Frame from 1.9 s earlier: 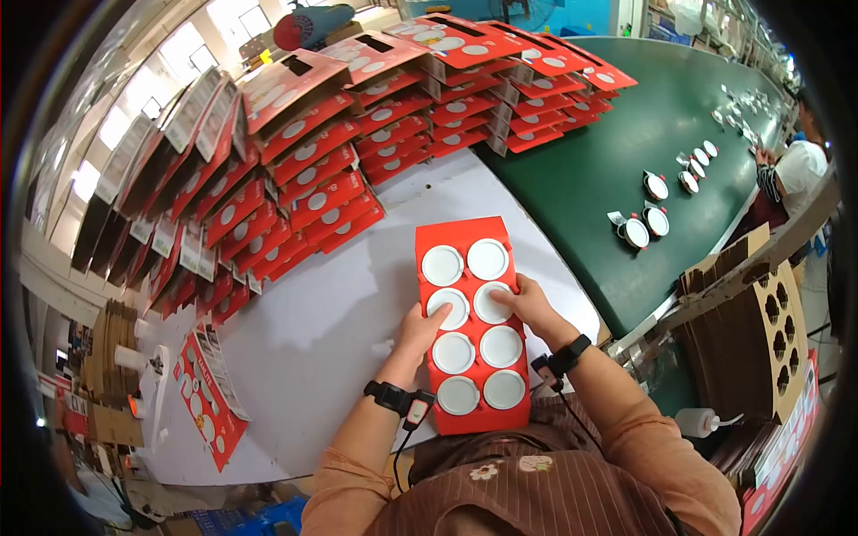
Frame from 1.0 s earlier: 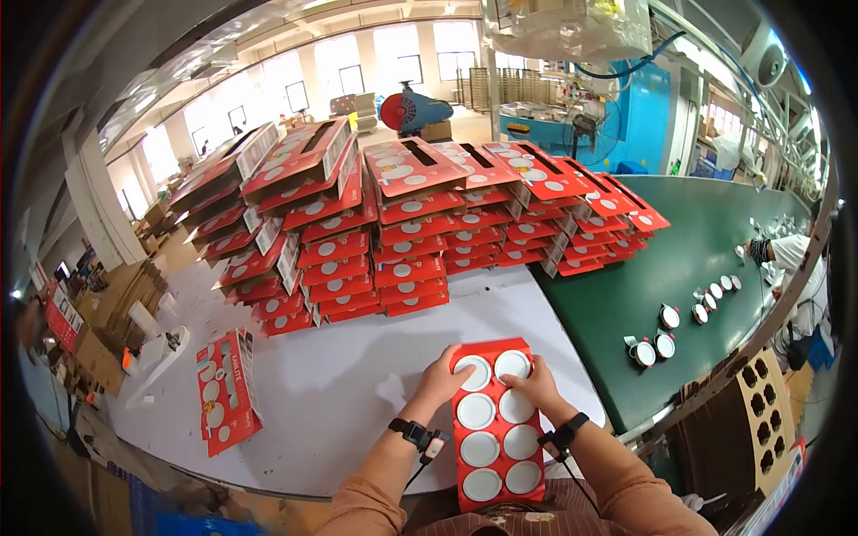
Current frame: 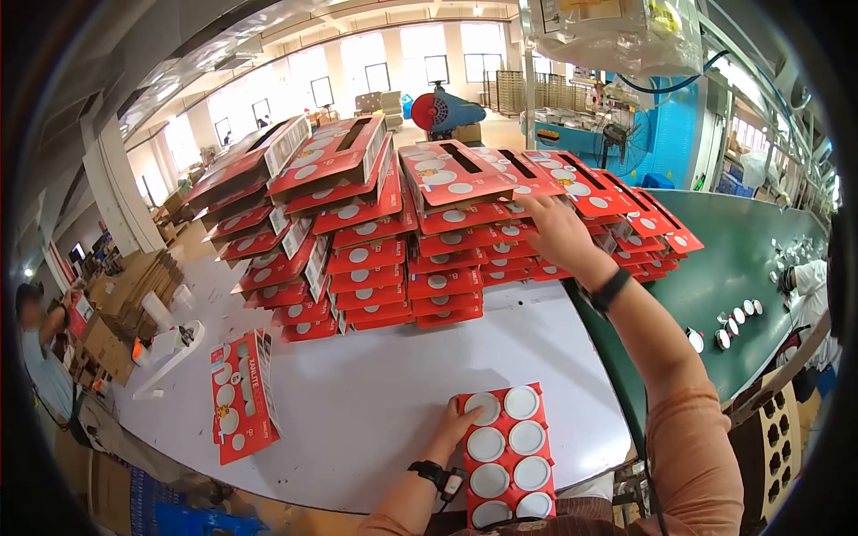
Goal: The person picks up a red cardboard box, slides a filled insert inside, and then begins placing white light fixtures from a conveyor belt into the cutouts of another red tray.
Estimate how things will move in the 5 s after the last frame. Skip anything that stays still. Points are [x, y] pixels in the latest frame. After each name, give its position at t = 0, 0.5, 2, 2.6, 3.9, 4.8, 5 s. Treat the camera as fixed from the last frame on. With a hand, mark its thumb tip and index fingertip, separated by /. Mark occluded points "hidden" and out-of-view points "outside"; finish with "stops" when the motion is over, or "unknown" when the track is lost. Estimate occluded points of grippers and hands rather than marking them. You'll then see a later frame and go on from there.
red insert filled with eight white lights: [508, 457] [500, 453] [546, 479] [547, 476] [549, 453] [543, 465] [546, 461]
red Xanlite cardboard box: [453, 173] [460, 162] [582, 349] [583, 357] [583, 347] [567, 366] [570, 364]
left hand: [481, 407]/[468, 397] [470, 405]/[464, 396] [545, 423]/[538, 408] [548, 420]/[543, 404] [533, 388]/[517, 379] [517, 408]/[512, 419] [517, 408]/[512, 406]
right hand: [530, 231]/[521, 199] [512, 159]/[512, 158] [587, 386]/[587, 383] [596, 433]/[589, 435] [600, 402]/[601, 405] [593, 416]/[592, 428] [581, 427]/[580, 431]

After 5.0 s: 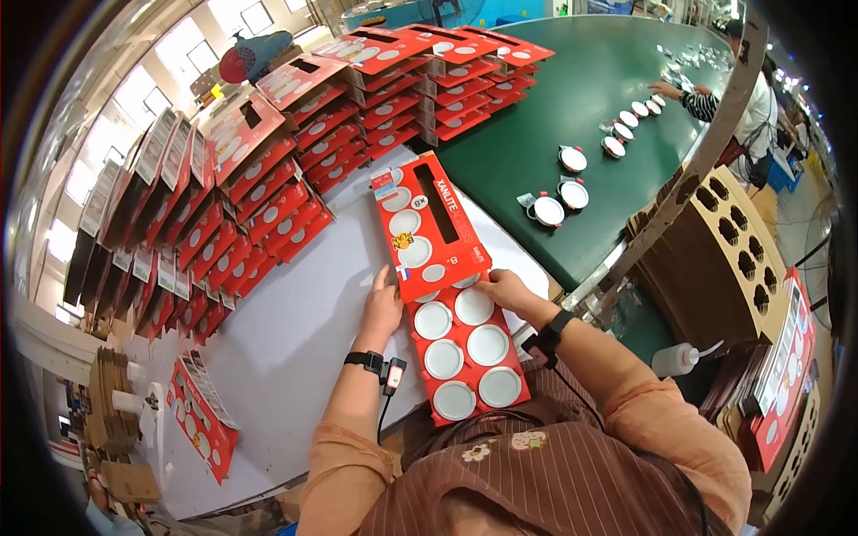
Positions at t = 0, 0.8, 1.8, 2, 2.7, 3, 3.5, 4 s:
red insert filled with eight white lights: [465, 331] [454, 336] [465, 359] [464, 361] [460, 357] [459, 352] [417, 341] [418, 343]
red Xanlite cardboard box: [428, 224] [404, 246] [416, 269] [416, 268] [416, 268] [416, 268] [416, 268] [412, 237]
left hand: [401, 291]/[398, 292] [382, 317]/[383, 315] [428, 357]/[417, 347] [433, 371]/[419, 362] [446, 397]/[429, 384] [448, 395]/[435, 381] [367, 370]/[358, 368] [394, 388]/[403, 394]
right hand: [475, 283]/[481, 286] [476, 276]/[492, 268] [479, 328]/[489, 307] [489, 345]/[498, 320] [485, 378]/[508, 353] [486, 375]/[508, 352] [470, 215]/[475, 206] [444, 233]/[453, 235]

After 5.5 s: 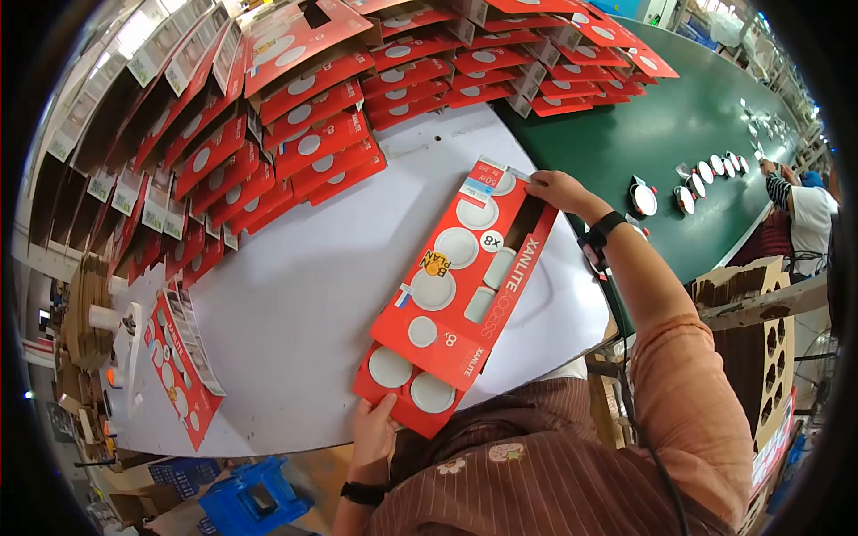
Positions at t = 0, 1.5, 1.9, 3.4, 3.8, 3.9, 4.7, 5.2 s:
red Xanlite cardboard box: [468, 271] [423, 352] [366, 390] hidden hidden hidden hidden hidden
red cardboard tray with eight cutouts: [778, 342] [778, 342] [778, 342] [778, 342] [777, 369] [777, 378] [737, 525] [565, 361]
left hand: [388, 395]/[385, 381] [384, 348]/[381, 343] [352, 418]/[342, 395] unknown
right hand: [527, 187]/[533, 185] [491, 333]/[487, 339] [426, 365]/[415, 354] unknown

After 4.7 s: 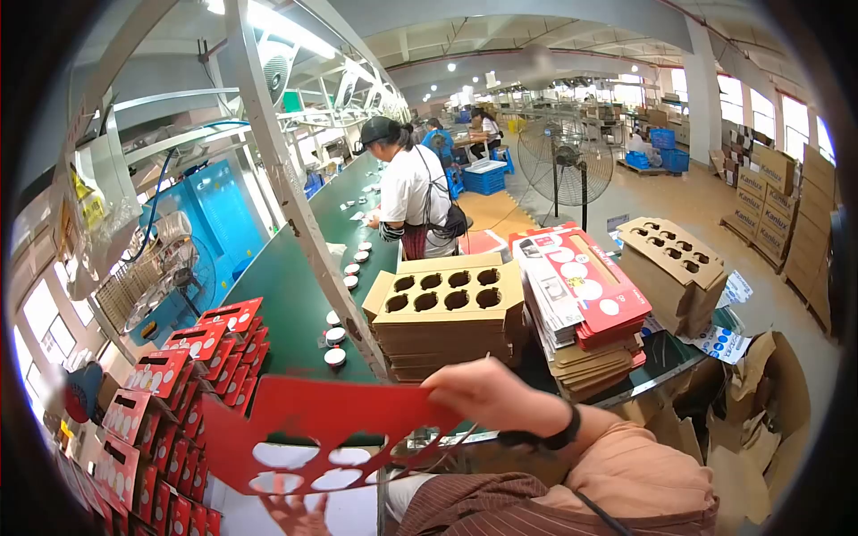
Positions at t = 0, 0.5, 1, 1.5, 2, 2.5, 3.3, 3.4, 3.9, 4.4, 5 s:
red cardboard tray with eight cutouts: [335, 435] [269, 502] [318, 535] outside outside outside outside outside outside outside outside
round white light fixture: [328, 431] [328, 431] [328, 431] [326, 435] [322, 440] [311, 495] [308, 490] [303, 490] [304, 498] [314, 502] [318, 501]
left hand: [301, 511]/[261, 485] [248, 524]/[235, 513] [280, 515]/[255, 494] [294, 519]/[284, 517] [296, 518]/[274, 513] [303, 503]/[288, 491] [292, 527]/[303, 527] [295, 524]/[304, 524] [304, 518]/[304, 519] [318, 512]/[319, 515] [319, 508]/[319, 515]
right hand: [434, 396]/[426, 388] [320, 461]/[292, 411] [338, 485]/[322, 457] [332, 444]/[340, 435] [318, 443]/[323, 432] [313, 500]/[304, 483] [300, 483]/[302, 476] [294, 484]/[297, 476] [297, 490]/[297, 483] [313, 495]/[307, 483] [320, 493]/[310, 466]

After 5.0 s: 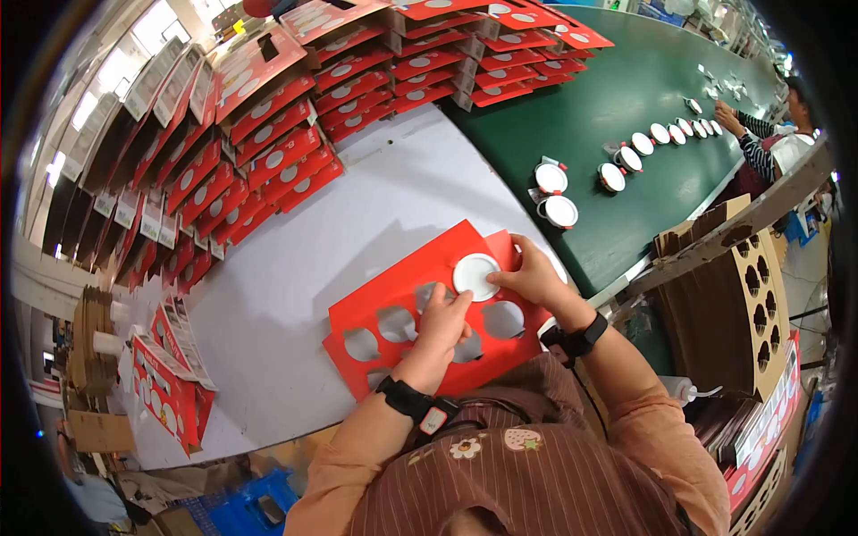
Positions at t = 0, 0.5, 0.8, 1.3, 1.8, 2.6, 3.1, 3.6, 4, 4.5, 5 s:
red cardboard tray with eight cutouts: [429, 322] [404, 296] [397, 297] [397, 297] [397, 297] [397, 297] [397, 297] [402, 302] [401, 305] [407, 308] [408, 309]
round white light fixture: [476, 277] [440, 248] stops
round white light fixture: [560, 212] [551, 217] [540, 229] [497, 310] [498, 368] [488, 337] [477, 303] [465, 281] [463, 289] stops
left hand: [470, 289]/[454, 286] [430, 265]/[411, 259] [437, 269]/[422, 241] [481, 314]/[484, 275] [481, 367]/[485, 308] [474, 343]/[480, 312] [450, 315]/[442, 303] [441, 303]/[432, 294] [444, 311]/[430, 298] [458, 316]/[443, 299] [461, 316]/[450, 300]
right hand: [490, 277]/[511, 235] [553, 220]/[571, 216] [545, 227]/[558, 221] [510, 298]/[510, 276] [502, 343]/[504, 331] [495, 345]/[493, 317] [489, 299]/[490, 286] [474, 273]/[482, 267] [476, 280]/[483, 273] [483, 278]/[488, 279] [486, 283]/[491, 284]

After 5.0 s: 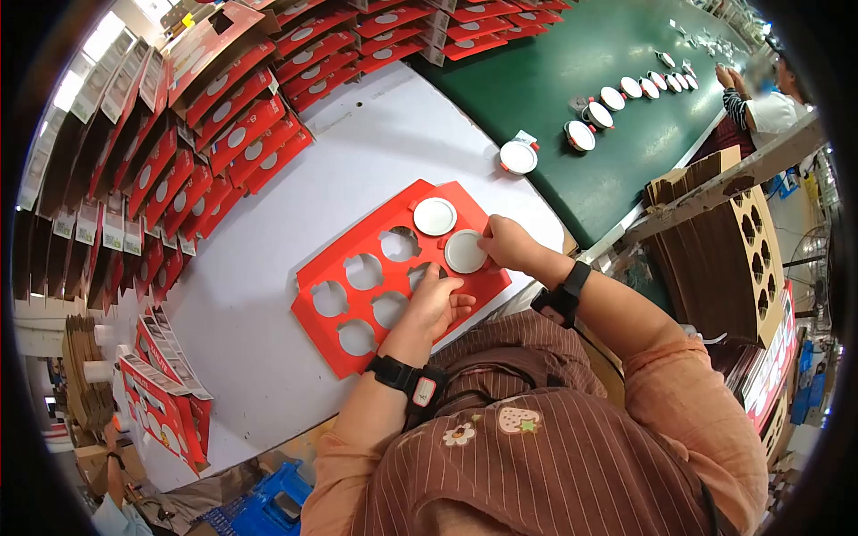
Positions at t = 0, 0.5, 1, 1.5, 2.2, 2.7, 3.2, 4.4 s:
round white light fixture: [465, 252] [461, 251] [469, 262] [470, 268] [469, 262] [469, 262] hidden hidden
round white light fixture: [517, 157] [517, 157] [517, 157] [517, 157] [513, 163] [468, 212] [482, 282] [474, 266]
left hand: [460, 280]/[444, 263] [454, 278]/[428, 264] [461, 280]/[436, 270] [459, 281]/[442, 274] [452, 294]/[427, 272] [454, 247]/[444, 202] [468, 298]/[463, 268] [433, 279]/[409, 245]
right hand: [481, 241]/[486, 242] [479, 245]/[493, 222] [482, 259]/[493, 233] [485, 262]/[500, 232] [515, 161]/[537, 160] [477, 218]/[485, 171] [499, 281]/[491, 263] [488, 264]/[487, 255]

